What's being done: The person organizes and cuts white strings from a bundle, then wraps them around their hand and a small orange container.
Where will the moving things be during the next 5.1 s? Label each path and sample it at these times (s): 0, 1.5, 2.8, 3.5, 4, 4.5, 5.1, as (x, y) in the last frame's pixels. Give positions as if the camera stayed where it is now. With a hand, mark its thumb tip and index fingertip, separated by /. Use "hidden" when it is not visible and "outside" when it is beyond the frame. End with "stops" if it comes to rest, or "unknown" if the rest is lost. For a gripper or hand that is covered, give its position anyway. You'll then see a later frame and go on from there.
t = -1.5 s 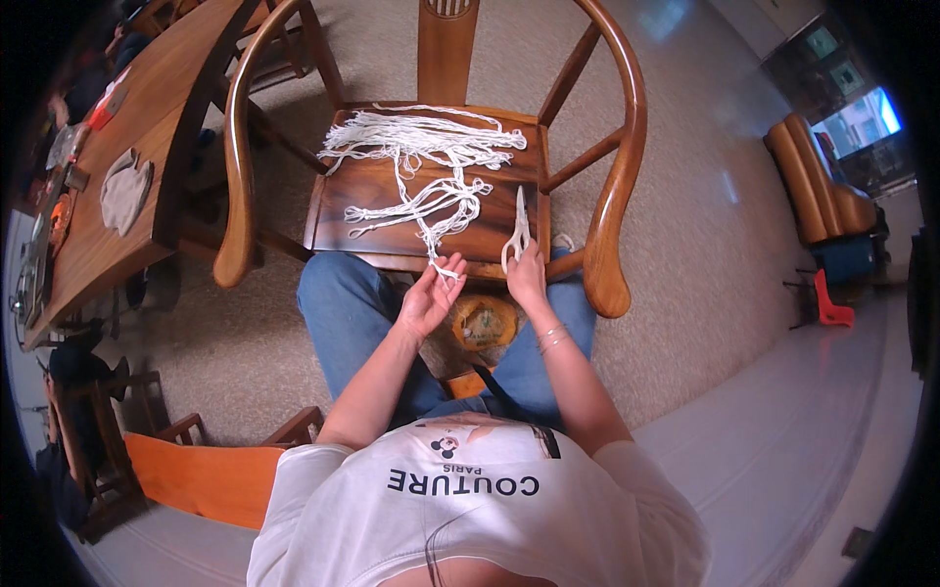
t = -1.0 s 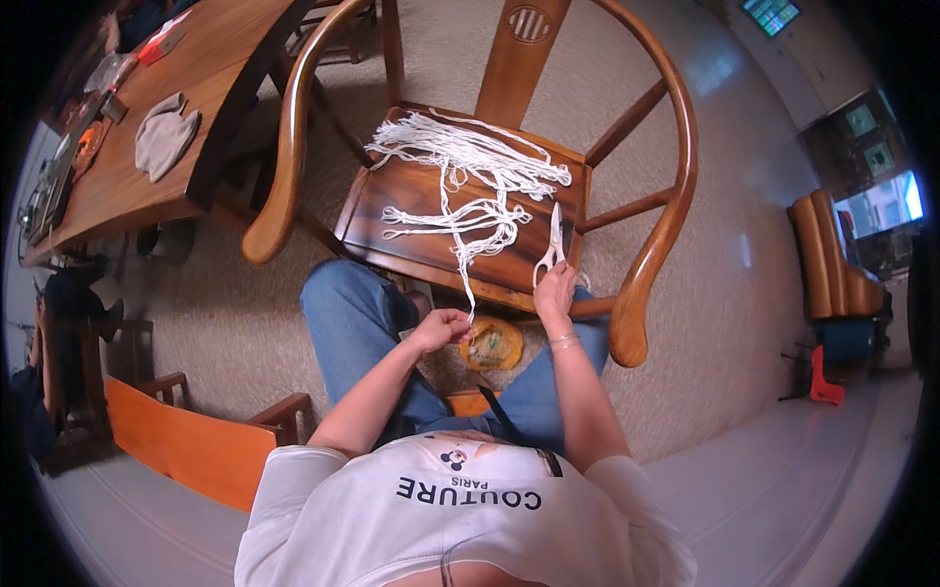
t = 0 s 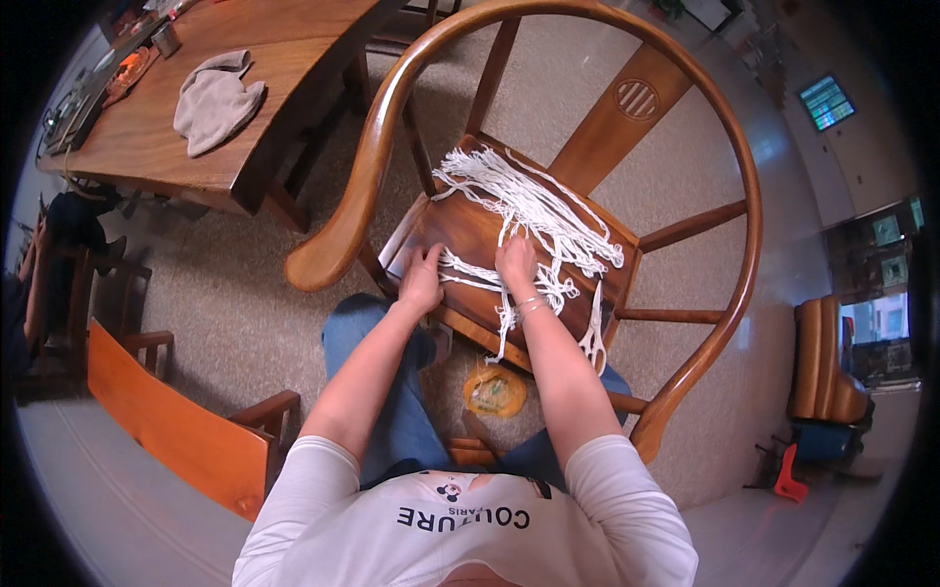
small bunch of looped white strings: (492, 280) (490, 295) (493, 299) (492, 296) (488, 286) (494, 292) (522, 302)
left hand: (434, 282)/(442, 251) (495, 302)/(504, 305) (441, 271)/(442, 266) (452, 260)/(449, 256) (463, 268)/(462, 261) (470, 278)/(469, 269) (520, 256)/(520, 246)
right hand: (500, 248)/(509, 247) (507, 283)/(509, 280) (519, 301)/(520, 299) (508, 301)/(516, 299) (487, 276)/(488, 255) (493, 290)/(509, 251) (536, 268)/(544, 237)

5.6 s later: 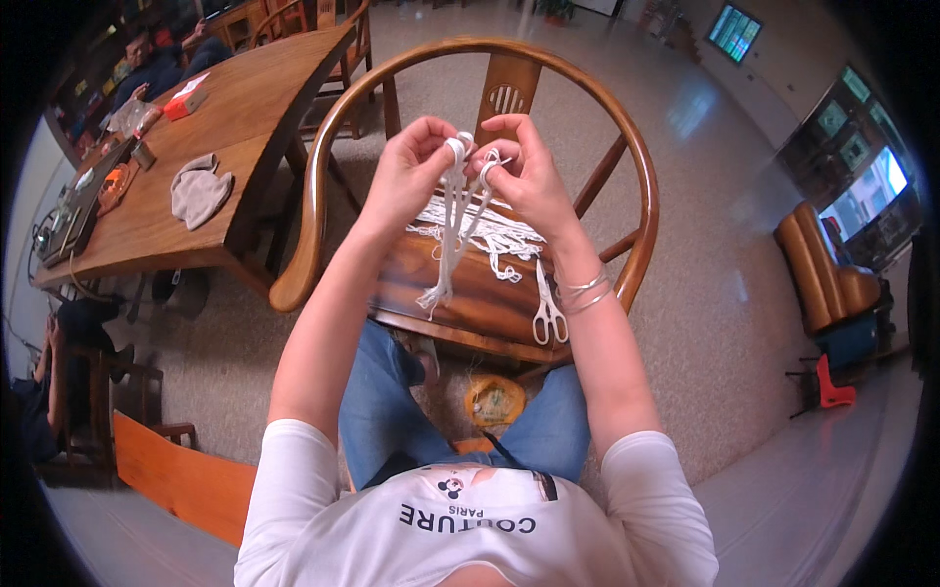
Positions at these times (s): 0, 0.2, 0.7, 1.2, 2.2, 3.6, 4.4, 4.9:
small bunch of looped white strings: (457, 213) (466, 206) (486, 185) (504, 138) (515, 168) (480, 218) (472, 244) (465, 251)
left hand: (457, 143)/(458, 138) (473, 134)/(473, 129) (498, 83)/(502, 77) (501, 212)/(511, 208) (457, 284)/(467, 281) (485, 218)/(498, 220) (485, 248)/(491, 236) (485, 252)/(488, 243)
right hand: (485, 163)/(486, 132) (487, 155)/(480, 121) (498, 106)/(483, 91) (516, 60)/(501, 55) (560, 58)/(555, 61) (522, 202)/(534, 158) (532, 234)/(534, 219) (523, 246)/(525, 237)

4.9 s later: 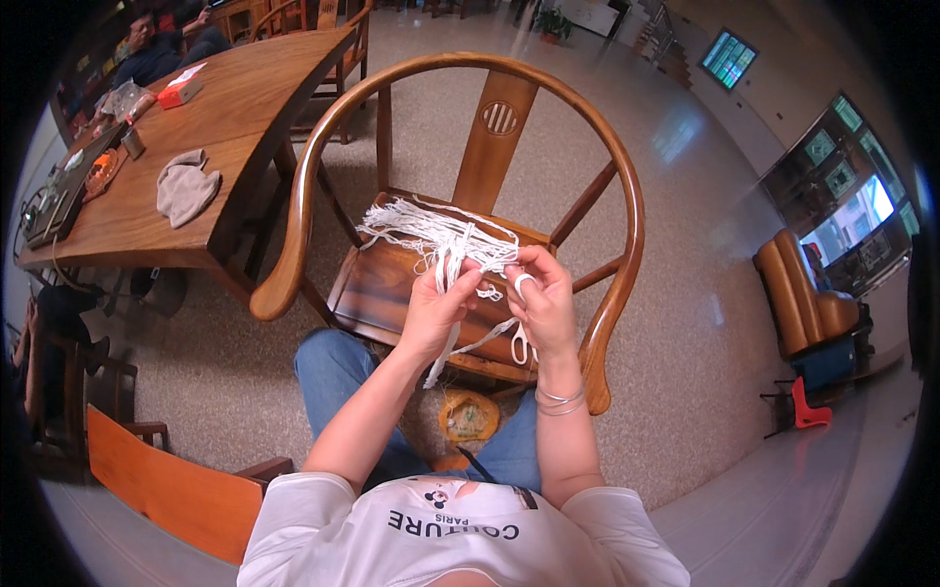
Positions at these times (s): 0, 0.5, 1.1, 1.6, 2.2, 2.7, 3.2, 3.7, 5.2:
small bunch of looped white strings: (452, 271) (454, 274) (456, 277) (456, 280) (456, 282) (472, 296) (487, 303) (495, 307) (498, 315)
left hand: (472, 274)/(475, 265) (479, 271)/(478, 268) (485, 280)/(483, 269) (486, 280)/(483, 274) (479, 278)/(477, 270) (490, 293)/(488, 285) (481, 290)/(493, 292) (488, 303)/(502, 314) (486, 312)/(493, 321)
right hand: (512, 270)/(514, 261) (512, 271)/(523, 265) (507, 268)/(516, 264) (506, 276)/(519, 257) (500, 280)/(511, 253) (507, 278)/(509, 263) (522, 281)/(526, 256) (519, 286)/(522, 280) (512, 285)/(520, 279)

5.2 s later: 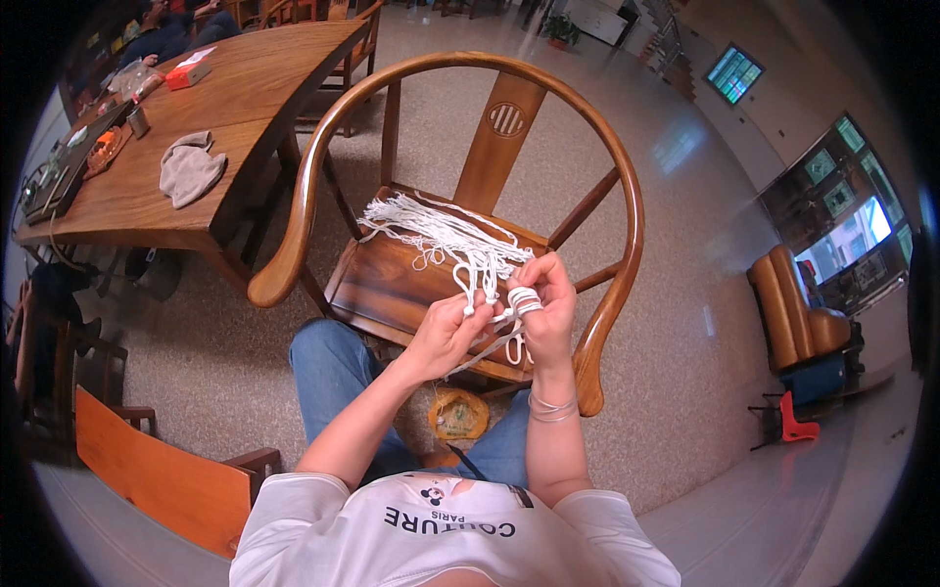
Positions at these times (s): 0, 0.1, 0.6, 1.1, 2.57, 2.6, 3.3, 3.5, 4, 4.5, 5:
small bunch of looped white strings: (499, 311) (502, 315) (508, 324) (492, 326) (515, 294) (515, 295) (560, 283) (582, 314) (535, 373) (536, 374) (544, 364)
left hand: (487, 308)/(493, 318) (490, 314)/(493, 327) (485, 309)/(489, 316) (488, 316)/(485, 308) (462, 363)/(468, 370) (459, 367)/(466, 373) (418, 415)/(418, 410) (419, 408)/(418, 404) (421, 424)/(418, 421) (436, 444)/(432, 443) (433, 433)/(430, 431)
right hand: (514, 282)/(522, 277) (514, 285)/(517, 269) (514, 293)/(526, 290) (496, 299)/(486, 281) (559, 236)/(560, 226) (562, 233)/(564, 222) (620, 213)/(638, 217) (677, 269)/(699, 282) (595, 354)/(591, 360) (585, 372)/(580, 373) (570, 364)/(574, 368)

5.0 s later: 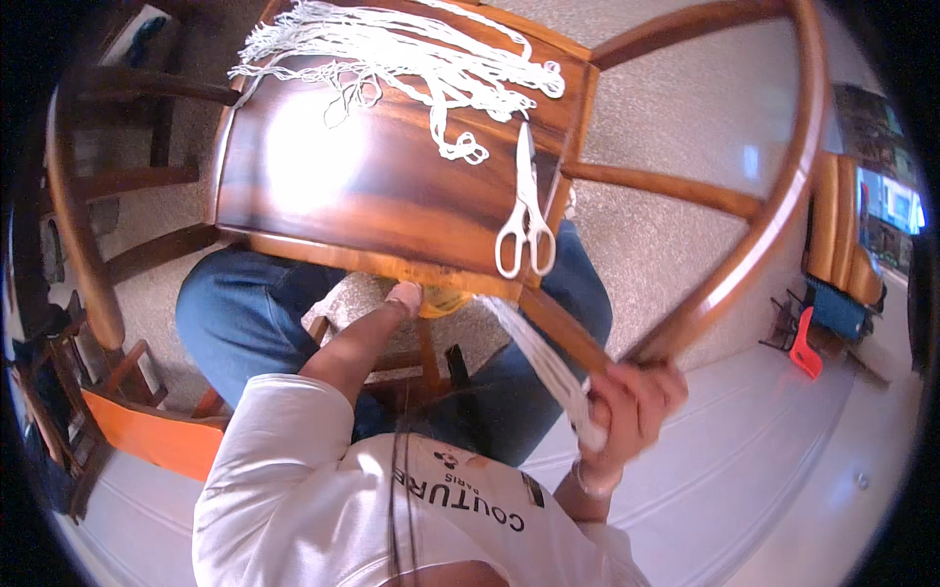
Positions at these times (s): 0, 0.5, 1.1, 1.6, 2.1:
small bunch of looped white strings: (548, 367) (556, 389) (568, 428) (482, 504) (389, 349)
small container lined with an orange bag: (438, 298) (425, 353) (378, 189) (392, 190) (328, 315)
left hand: (414, 302)/(411, 296) (389, 362)/(389, 350) (351, 259)/(350, 228) (328, 257)/(309, 226) (327, 271)/(326, 251)
right hand: (593, 398)/(598, 382) (595, 363)/(606, 361) (644, 409)/(630, 402) (506, 474)/(505, 473) (348, 283)/(321, 227)

